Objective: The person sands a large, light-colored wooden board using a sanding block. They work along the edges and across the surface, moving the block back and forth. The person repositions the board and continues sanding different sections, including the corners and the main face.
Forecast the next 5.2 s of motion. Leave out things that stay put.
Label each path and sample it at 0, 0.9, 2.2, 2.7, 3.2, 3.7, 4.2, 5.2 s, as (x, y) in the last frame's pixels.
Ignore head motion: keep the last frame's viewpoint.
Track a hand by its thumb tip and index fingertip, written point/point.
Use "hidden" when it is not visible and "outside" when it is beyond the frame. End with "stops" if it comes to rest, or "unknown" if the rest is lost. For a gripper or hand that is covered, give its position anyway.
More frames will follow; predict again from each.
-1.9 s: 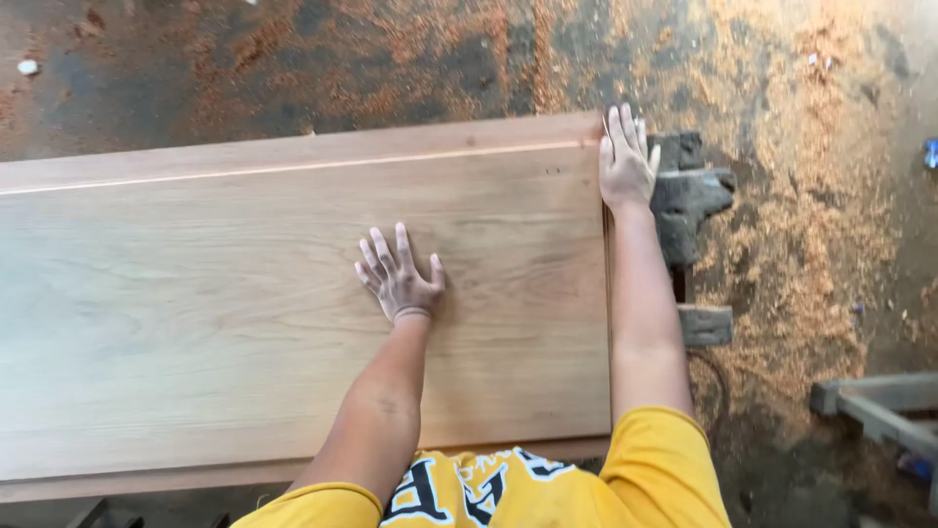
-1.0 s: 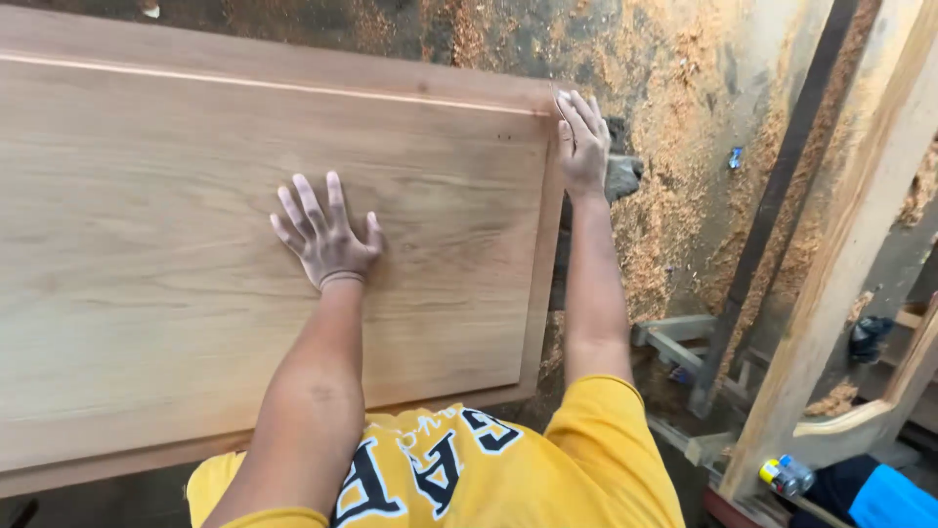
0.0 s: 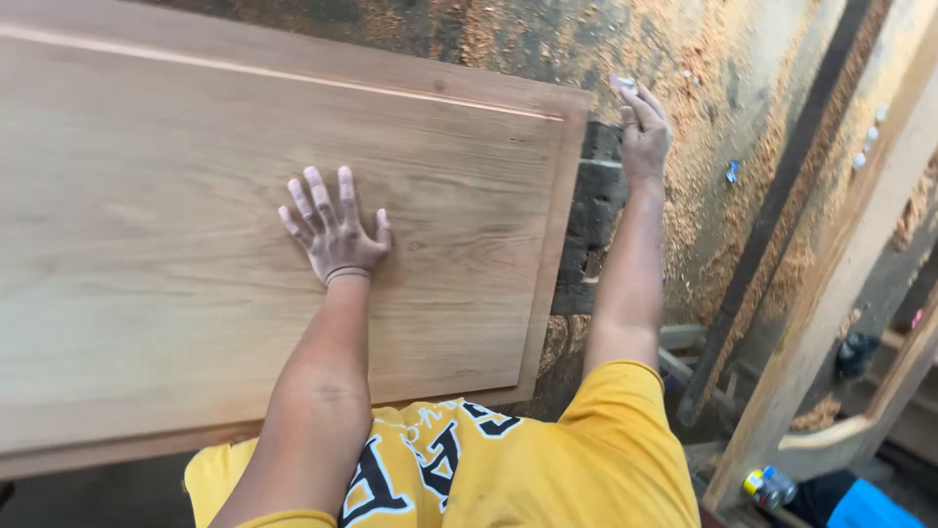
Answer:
small folded piece of reddish-brown sandpaper: (624, 85) (474, 94) (388, 61) (471, 122) (522, 122) (369, 100) (523, 122) (343, 91)
right hand: (625, 104)/(624, 88) (478, 105)/(471, 79) (393, 49)/(386, 55) (465, 114)/(466, 106) (516, 109)/(516, 111) (362, 96)/(366, 87) (525, 107)/(515, 106) (355, 95)/(342, 84)

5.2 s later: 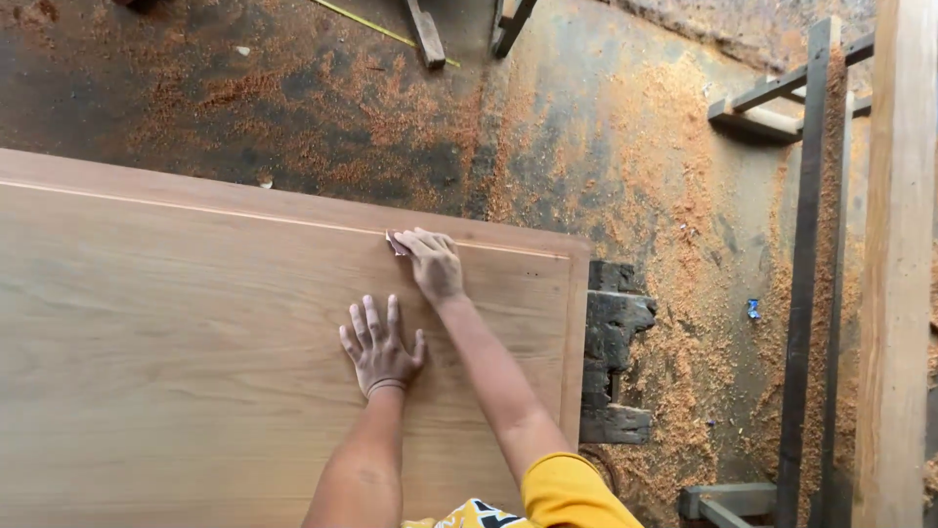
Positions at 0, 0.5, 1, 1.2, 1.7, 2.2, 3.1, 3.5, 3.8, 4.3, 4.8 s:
small folded piece of reddish-brown sandpaper: (397, 243) (464, 254) (533, 259) (495, 257) (523, 254) (417, 238) (562, 255) (519, 256) (346, 240) (395, 242) (403, 242)
left hand: (420, 336)/(393, 299) (420, 335)/(394, 298) (417, 333)/(392, 297) (418, 334)/(394, 297) (419, 335)/(392, 299) (188, 342)/(140, 356) (173, 345)/(117, 358) (165, 349)/(109, 363) (165, 351)/(107, 364) (167, 352)/(109, 365) (154, 339)/(101, 359)
right hand: (406, 245)/(397, 238) (472, 250)/(455, 240) (546, 256)/(529, 250) (506, 253)/(489, 247) (527, 258)/(514, 248) (422, 239)/(420, 233) (568, 249)/(565, 249) (518, 253)/(515, 251) (360, 234)/(358, 230) (390, 237)/(391, 239) (396, 236)/(396, 235)

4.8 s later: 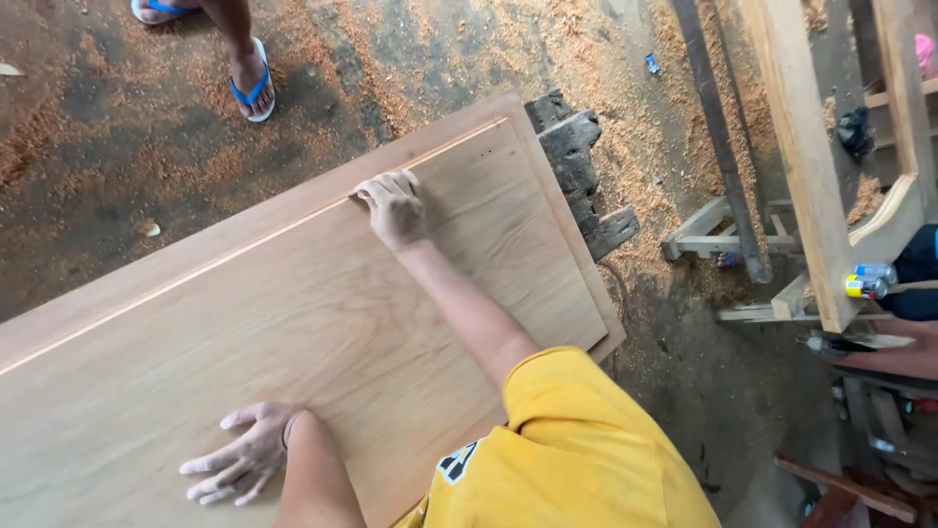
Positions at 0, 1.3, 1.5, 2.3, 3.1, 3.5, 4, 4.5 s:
small folded piece of reddish-brown sandpaper: (361, 198) (339, 207) (257, 256) (181, 290) (179, 299) (379, 190) (418, 181) (407, 182)
left hand: (216, 426)/(185, 471) (218, 426)/(184, 471) (210, 433)/(177, 478) (229, 423)/(176, 476) stops
right hand: (350, 196)/(349, 196) (332, 202)/(332, 201) (247, 251)/(249, 244) (197, 279)/(188, 283) (180, 294)/(178, 287) (367, 192)/(364, 192) (413, 181)/(406, 175) unknown

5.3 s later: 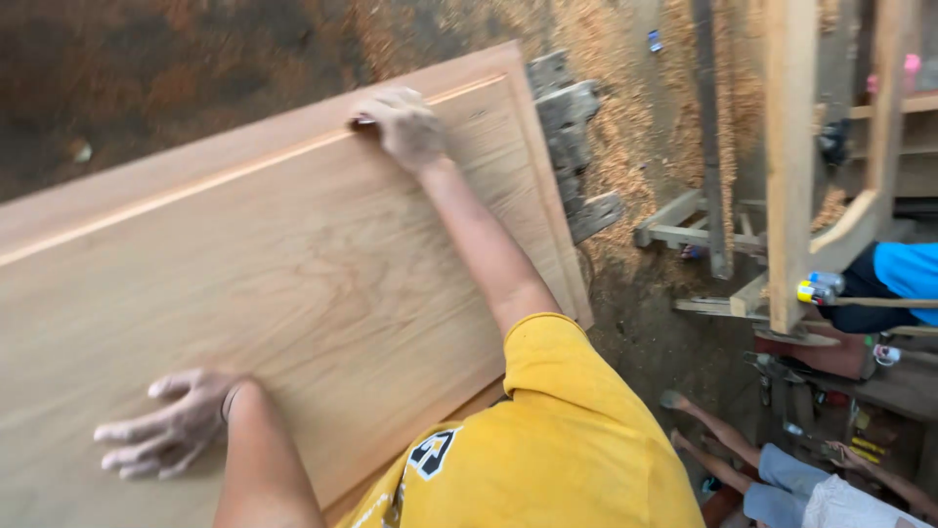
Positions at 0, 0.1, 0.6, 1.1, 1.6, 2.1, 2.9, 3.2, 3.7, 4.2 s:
small folded piece of reddish-brown sandpaper: (363, 126) (442, 103) (324, 147) (387, 117) (455, 106) (297, 152) outside outside outside outside
left hand: (145, 391)/(99, 437) (144, 390)/(101, 436) (140, 391)/(88, 439) (146, 386)/(98, 430) (157, 388)/(107, 431) (174, 358)/(113, 395) outside outside outside outside
right hand: (361, 116)/(352, 119) (437, 97)/(427, 98) (327, 138)/(312, 135) (380, 113)/(371, 114) (452, 100)/(454, 92) (287, 150)/(289, 150) outside outside outside outside

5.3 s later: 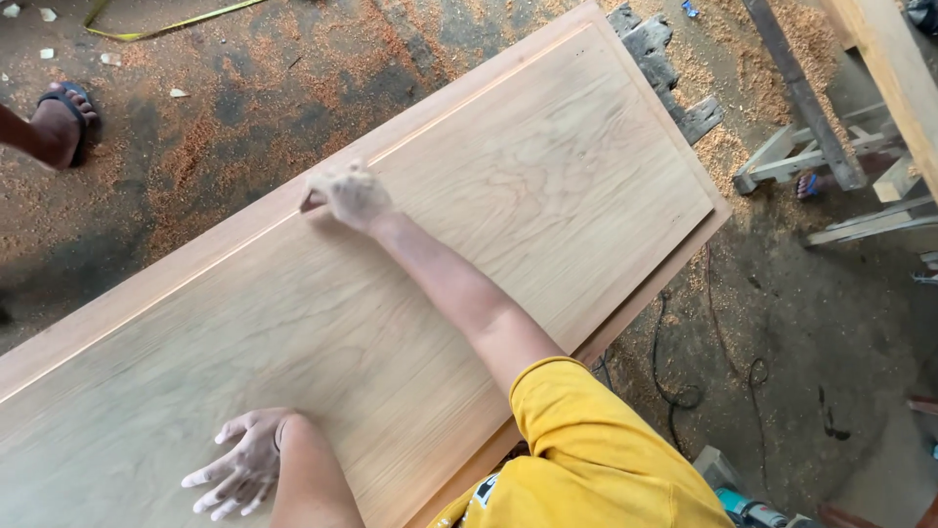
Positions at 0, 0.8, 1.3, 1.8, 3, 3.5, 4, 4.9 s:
small folded piece of reddish-brown sandpaper: (312, 201) (322, 204) (313, 181) (194, 273) (396, 139) (321, 192) (300, 219) (267, 234)
left hand: (216, 444)/(185, 487) (219, 440)/(182, 484) (217, 441)/(175, 490) (214, 446)/(168, 497) (217, 443)/(182, 489) unknown
right hand: (306, 196)/(314, 198) (321, 213)/(313, 187) (309, 186)/(307, 177) (190, 277)/(177, 270) (383, 144)/(377, 140) (322, 193)/(312, 192) (303, 220)/(286, 216) (258, 232)/(257, 227)

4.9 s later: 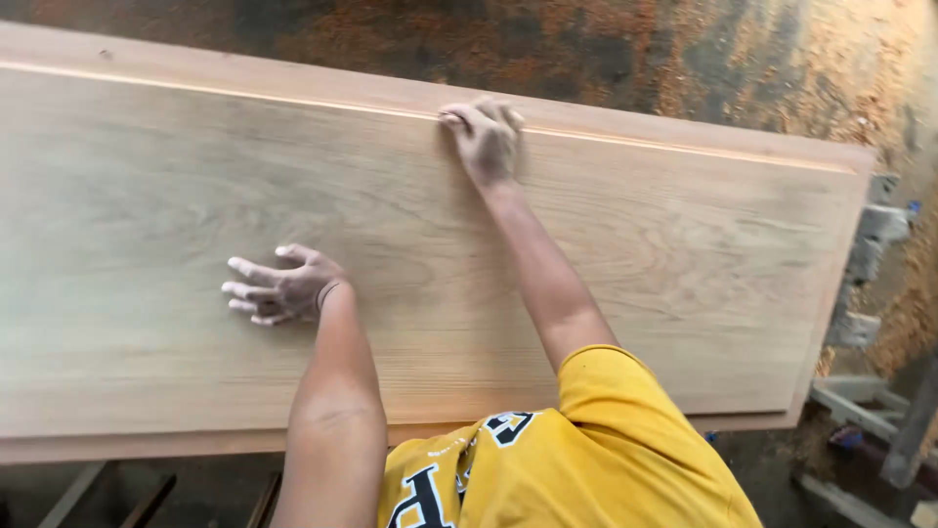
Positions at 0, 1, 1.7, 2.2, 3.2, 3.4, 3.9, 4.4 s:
small folded piece of reddish-brown sandpaper: (451, 119) (52, 53) outside outside outside outside outside outside
left hand: (281, 249)/(233, 261) outside outside outside outside outside outside outside
right hand: (447, 111)/(449, 106) (57, 65)/(47, 50) outside outside outside outside outside outside

